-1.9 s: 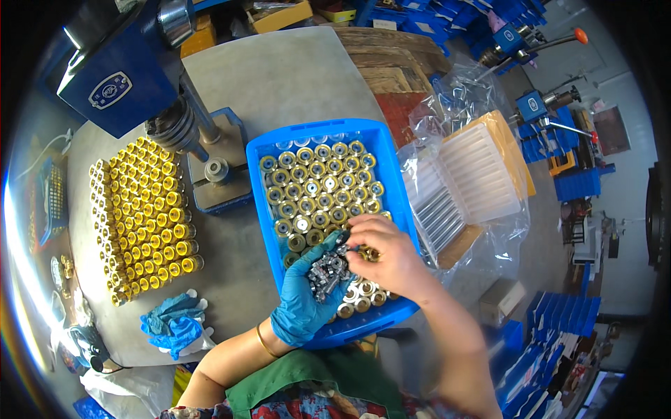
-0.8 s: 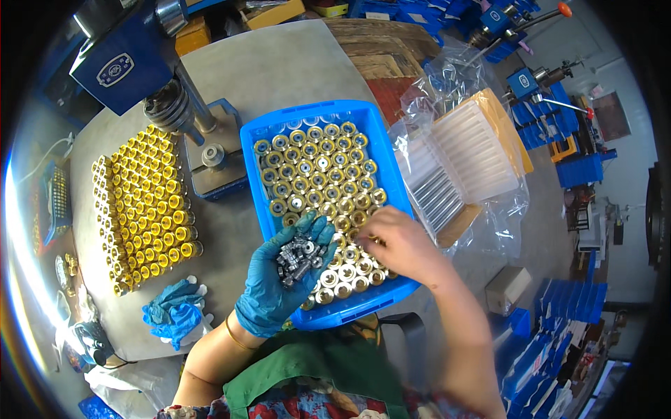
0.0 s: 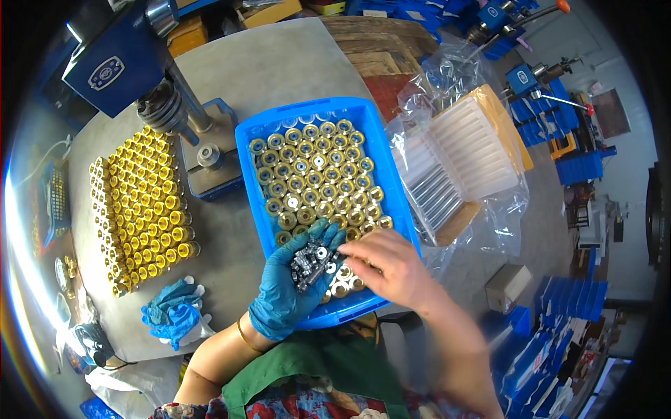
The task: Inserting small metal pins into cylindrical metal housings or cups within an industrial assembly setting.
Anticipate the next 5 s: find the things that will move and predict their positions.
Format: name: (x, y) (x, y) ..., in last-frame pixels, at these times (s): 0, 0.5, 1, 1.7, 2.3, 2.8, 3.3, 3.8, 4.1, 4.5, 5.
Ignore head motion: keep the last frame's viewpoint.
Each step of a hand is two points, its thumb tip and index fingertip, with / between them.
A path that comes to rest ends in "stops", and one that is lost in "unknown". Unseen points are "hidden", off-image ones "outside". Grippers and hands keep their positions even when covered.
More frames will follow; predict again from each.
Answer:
handful of small silver metal pins: (311, 264) (320, 273) (322, 269) (322, 268) (329, 272) (326, 272) (329, 270) (330, 272) (325, 268) (318, 276) (311, 275)
left hand: (302, 237)/(321, 222) (315, 247)/(334, 237) (319, 247)/(339, 237) (321, 240)/(335, 232) (332, 258)/(343, 252) (325, 248)/(339, 239) (320, 246)/(338, 237) (331, 250)/(343, 240) (323, 246)/(339, 238) (340, 275)/(336, 255) (313, 252)/(324, 245)
right hand: (348, 266)/(348, 252) (349, 275)/(344, 260) (356, 270)/(351, 259) (370, 211)/(371, 204) (343, 262)/(342, 246) (358, 220)/(356, 208) (348, 255)/(341, 244) (372, 221)/(375, 211) (374, 214)/(373, 204) (334, 264)/(334, 249) (331, 261)/(328, 249)

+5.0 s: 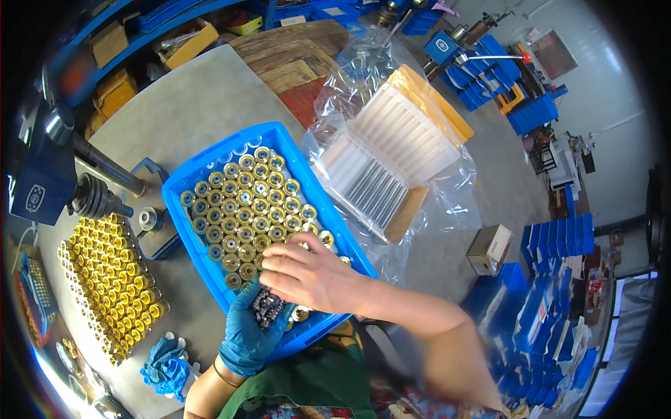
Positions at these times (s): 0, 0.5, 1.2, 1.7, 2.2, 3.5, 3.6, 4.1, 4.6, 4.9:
handful of small silver metal pins: (267, 307) (264, 317) (251, 316) (250, 324) (248, 320) (241, 324) (240, 325) (227, 330) (250, 329) (235, 336)
left hand: (262, 286)/(272, 276) (266, 300)/(279, 292) (236, 297)/(254, 278) (237, 302)/(256, 284) (231, 301)/(249, 280) (224, 307)/(241, 286) (222, 308)/(237, 287) (206, 310)/(220, 287) (230, 311)/(247, 293) (221, 314)/(235, 297)
right hand: (278, 291)/(271, 281) (276, 293)/(268, 282) (274, 282)/(261, 272) (263, 266)/(256, 257) (270, 306)/(258, 299) (257, 310)/(250, 301) (254, 308)/(245, 300) (253, 285)/(243, 278) (264, 307)/(249, 304) (266, 273)/(259, 266)

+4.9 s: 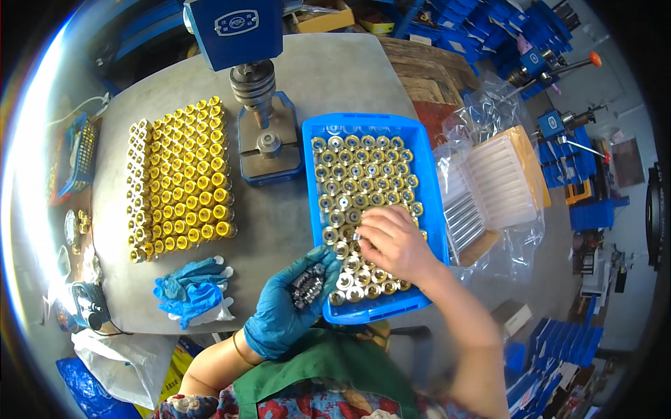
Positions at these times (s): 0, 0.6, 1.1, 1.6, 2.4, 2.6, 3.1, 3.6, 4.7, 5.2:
handful of small silver metal pins: (307, 286) (331, 284) (335, 290) (341, 286) (355, 291) (354, 291) (366, 287) (365, 281) (359, 292) (366, 284)
left hand: (305, 260)/(325, 250) (320, 261)/(343, 249) (337, 260)/(359, 252) (335, 260)/(357, 254) (349, 267)/(374, 261) (357, 265)/(378, 258) (364, 263)/(384, 261) (376, 269)/(384, 265) (360, 271)/(378, 268) (372, 268)/(388, 262)
right hand: (364, 242)/(363, 232) (351, 276)/(350, 259) (377, 237)/(378, 226) (362, 276)/(359, 260) (378, 271)/(381, 261) (386, 235)/(387, 228) (388, 282)/(385, 272) (404, 239)/(404, 230) (380, 285)/(378, 274) (405, 246)/(408, 238)

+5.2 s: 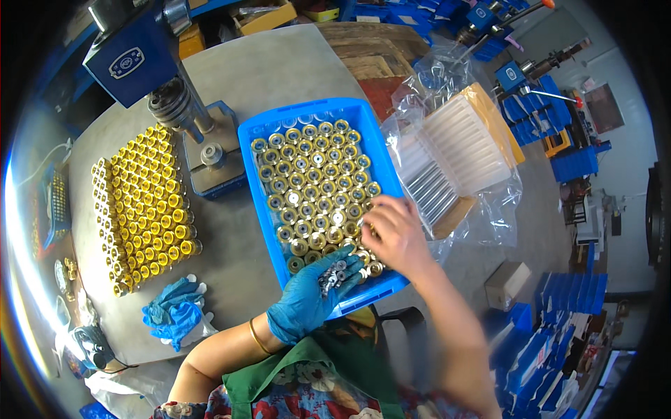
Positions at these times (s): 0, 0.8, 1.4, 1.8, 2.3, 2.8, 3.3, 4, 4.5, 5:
handful of small silver metal pins: (333, 277) (332, 278) (331, 275) (330, 278) (334, 270) (332, 271) (331, 268) (329, 276) (319, 276) (289, 274)
left hand: (336, 259)/(353, 251) (329, 259)/(348, 252) (334, 263)/(351, 253) (326, 258)/(344, 250) (329, 255)/(351, 247) (325, 253)/(345, 243) (323, 251)/(341, 242) (322, 262)/(345, 252) (305, 259)/(332, 250) (272, 258)/(300, 245)
right hand: (367, 230)/(368, 222) (357, 253)/(355, 244) (349, 277)/(348, 266) (371, 232)/(373, 224) (350, 271)/(350, 257) (345, 271)/(346, 259) (382, 228)/(384, 221) (348, 266)/(345, 255) (342, 261)/(339, 251) (331, 244)/(331, 236)

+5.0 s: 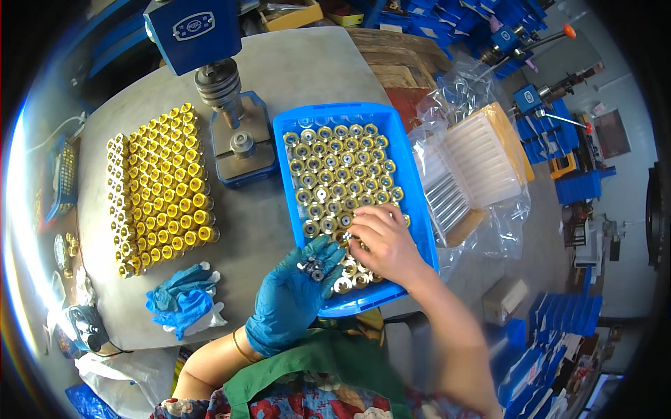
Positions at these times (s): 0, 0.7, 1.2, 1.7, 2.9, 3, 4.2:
handful of small silver metal pins: (312, 268) (311, 266) (302, 270) (296, 273) (275, 257) (277, 257) (303, 256)
left hand: (297, 251)/(326, 240) (290, 246)/(323, 234) (284, 249)/(314, 240) (274, 248)/(307, 241) (250, 240)/(287, 230) (250, 240)/(288, 230) (270, 239)/(313, 228)
right hand: (353, 242)/(354, 234) (335, 267)/(326, 244) (320, 274)/(317, 255) (324, 266)/(324, 251) (332, 266)/(330, 256) (333, 268)/(330, 260) (346, 266)/(343, 255)

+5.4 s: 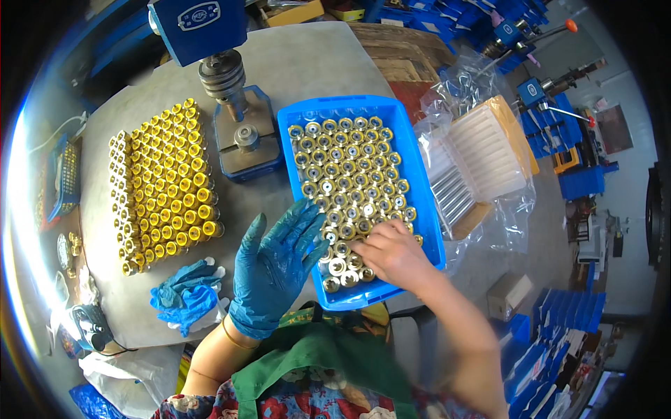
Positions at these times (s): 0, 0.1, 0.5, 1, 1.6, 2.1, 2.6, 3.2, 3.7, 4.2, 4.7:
stacked row of silver metal pins: hidden hidden hidden hidden hidden hidden hidden (427, 144) (439, 142) (410, 138) (392, 135)
left hand: (257, 215)/(306, 204) (258, 214)/(309, 203) (275, 217)/(320, 204) (305, 174)/(346, 159) (317, 165)/(354, 154) (418, 131)/(430, 136) (420, 123)/(424, 133) (437, 146)/(442, 137) (448, 145)/(450, 128) (421, 128)/(425, 119) (397, 119)/(408, 116)
right hand: (366, 259)/(354, 246) (354, 255)/(340, 241) (345, 256)/(336, 246) (345, 248)/(323, 230) (381, 243)/(364, 225) (427, 173)/(433, 159) (432, 173)/(434, 165) (432, 182)/(443, 166) (445, 155)/(458, 137) (442, 185)/(448, 171) (434, 179)/(438, 161)

